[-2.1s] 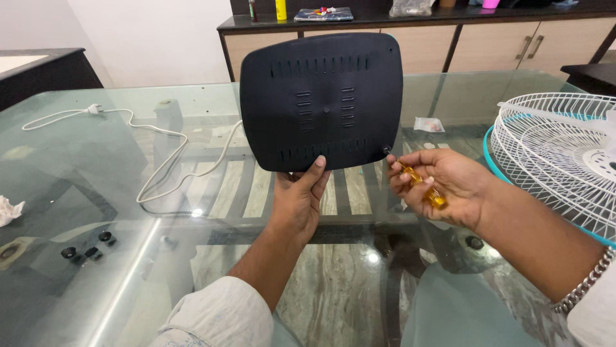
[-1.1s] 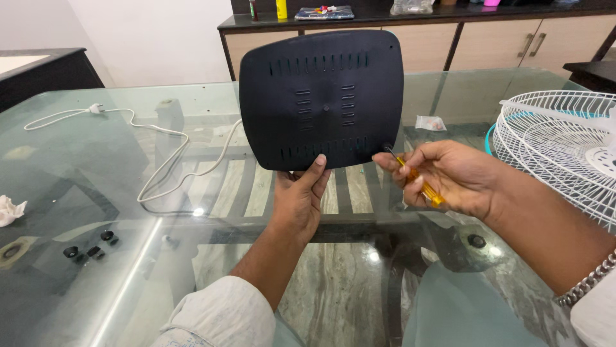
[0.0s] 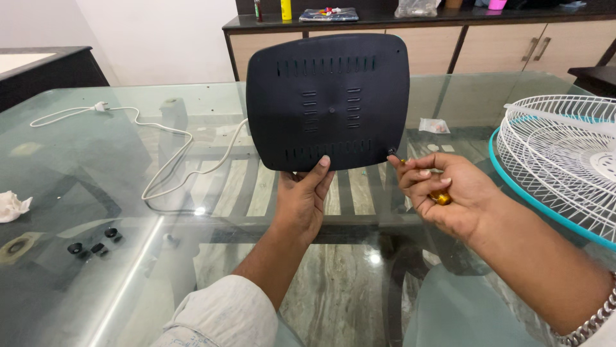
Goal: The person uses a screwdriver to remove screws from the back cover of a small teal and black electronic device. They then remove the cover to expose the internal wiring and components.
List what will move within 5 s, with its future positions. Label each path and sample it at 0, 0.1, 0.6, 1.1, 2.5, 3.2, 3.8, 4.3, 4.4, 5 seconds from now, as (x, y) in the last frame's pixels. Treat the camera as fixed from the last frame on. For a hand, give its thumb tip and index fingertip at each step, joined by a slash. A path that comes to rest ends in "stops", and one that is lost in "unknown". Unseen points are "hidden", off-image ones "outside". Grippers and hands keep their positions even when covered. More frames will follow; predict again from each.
yellow-handled screwdriver: (424, 180) (423, 180) (423, 179) (424, 173) (408, 162) (429, 180) stops
right hand: (416, 164)/(394, 162) (412, 160)/(391, 158) (413, 155)/(408, 155) (402, 153)/(398, 162) (410, 164)/(413, 192) (417, 162)/(418, 171) (419, 163)/(415, 171) (416, 163)/(411, 172) (416, 164)/(411, 173) (425, 165)/(409, 174)

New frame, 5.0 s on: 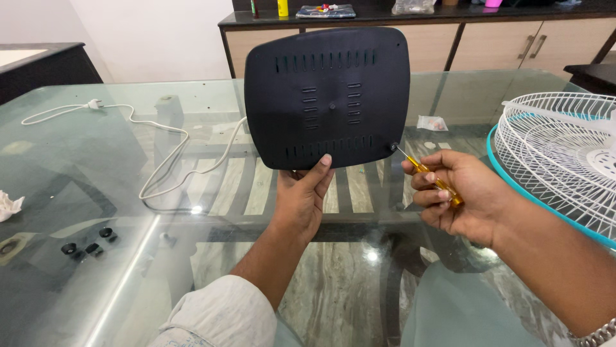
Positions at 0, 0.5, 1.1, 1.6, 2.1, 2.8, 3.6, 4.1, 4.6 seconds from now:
right hand: (425, 160)/(410, 169) (423, 165)/(407, 170) (423, 166)/(408, 169) (419, 162)/(404, 167) (420, 158)/(403, 162) (420, 163)/(395, 159) (421, 166)/(392, 168) (419, 167)/(392, 163) (419, 159)/(395, 163)

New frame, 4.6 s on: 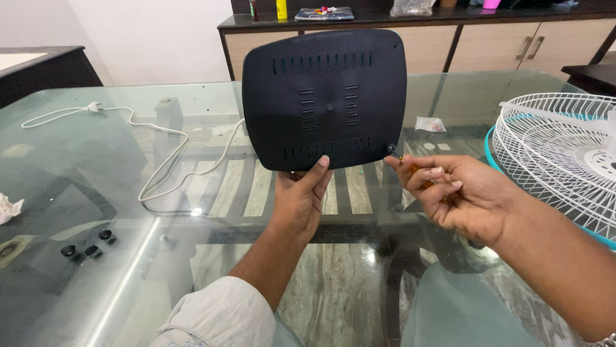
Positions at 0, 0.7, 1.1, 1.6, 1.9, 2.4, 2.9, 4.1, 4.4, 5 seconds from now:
yellow-handled screwdriver: (419, 173) (418, 179) (420, 178) (420, 179) (420, 179) (421, 177) (422, 179) (415, 180) (422, 176) (436, 139)
right hand: (419, 159)/(394, 163) (411, 161)/(400, 163) (415, 160)/(391, 164) (417, 160)/(391, 163) (419, 160)/(393, 162) (416, 158)/(393, 161) (410, 154)/(394, 163) (408, 163)/(412, 148) (403, 173)/(414, 152) (398, 152)/(417, 144)

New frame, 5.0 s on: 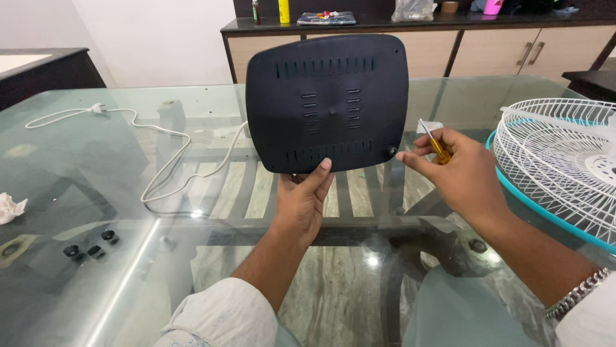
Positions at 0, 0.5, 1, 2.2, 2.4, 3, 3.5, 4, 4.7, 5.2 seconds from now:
yellow-handled screwdriver: (437, 147) (412, 143) (412, 149) (406, 156) (407, 151) (410, 153) (408, 152) (410, 150) stops
right hand: (400, 159)/(419, 151) (386, 158)/(403, 148) (386, 156)/(409, 145) (384, 158)/(407, 148) (387, 160)/(401, 152) (381, 162)/(406, 149) (400, 165)/(399, 146) (386, 159)/(399, 150) (390, 163)/(396, 151) (384, 157)/(404, 144)

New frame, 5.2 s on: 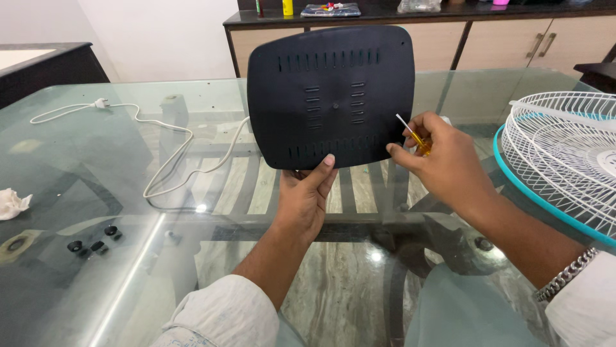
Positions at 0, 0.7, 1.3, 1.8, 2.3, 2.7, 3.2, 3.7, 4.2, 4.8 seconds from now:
yellow-handled screwdriver: (417, 138) (411, 143) (408, 140) (412, 137) (422, 129) (414, 134) (413, 135) (420, 152) (421, 147) (426, 153)
black vented base cover: (333, 100) (335, 99) (335, 99) (334, 99) (334, 99) (335, 98) (336, 98) (336, 102) (346, 117) (344, 139)
teal and white fan body: hidden hidden hidden hidden hidden hidden hidden hidden (297, 72) (301, 90)
black rubber foot with screw: (398, 145) (400, 147) (401, 147) (398, 145) (399, 145) (400, 144) (402, 148) (394, 206) stops
left hand: (333, 159)/(309, 146) (333, 159)/(310, 144) (334, 159)/(311, 144) (333, 158)/(309, 143) (333, 158)/(310, 143) (333, 158)/(310, 142) (334, 157)/(309, 144) (335, 159)/(313, 143) (331, 154)/(332, 167) (360, 177)/(369, 204)
right hand: (389, 149)/(409, 137) (400, 163)/(395, 147) (400, 163)/(395, 147) (390, 153)/(406, 146) (401, 149)/(412, 133) (391, 148)/(408, 146) (403, 159)/(404, 137) (403, 172)/(404, 162) (399, 166)/(414, 155) (406, 168)/(417, 168)

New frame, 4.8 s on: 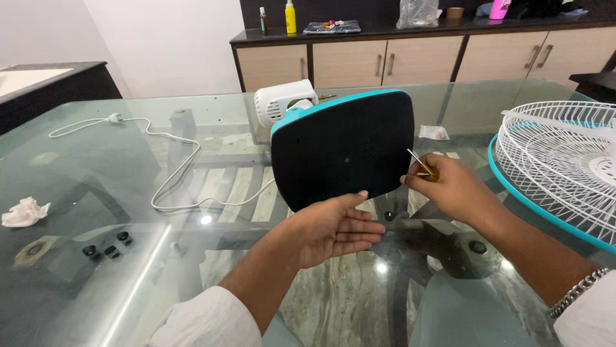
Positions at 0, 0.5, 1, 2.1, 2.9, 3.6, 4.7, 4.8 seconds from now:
yellow-handled screwdriver: (424, 167) (420, 179) (345, 165) (211, 222) (232, 212) (443, 109) (432, 135) (430, 134)
black vented base cover: (345, 154) (344, 151) (344, 151) (344, 151) (344, 151) (348, 156) (344, 161) (350, 168)
left hand: (360, 192)/(370, 217) (388, 226)/(406, 220) (321, 191)/(319, 182) (86, 237)/(69, 217) (82, 228)/(68, 220) (303, 163)/(286, 135) (312, 155)/(287, 140) (325, 162)/(307, 150)
right hand: (406, 181)/(416, 181) (408, 183)/(412, 183) (335, 171)/(332, 165) (199, 231)/(197, 226) (221, 222)/(216, 216) (398, 116)/(419, 102) (402, 141)/(412, 142) (405, 138)/(417, 152)

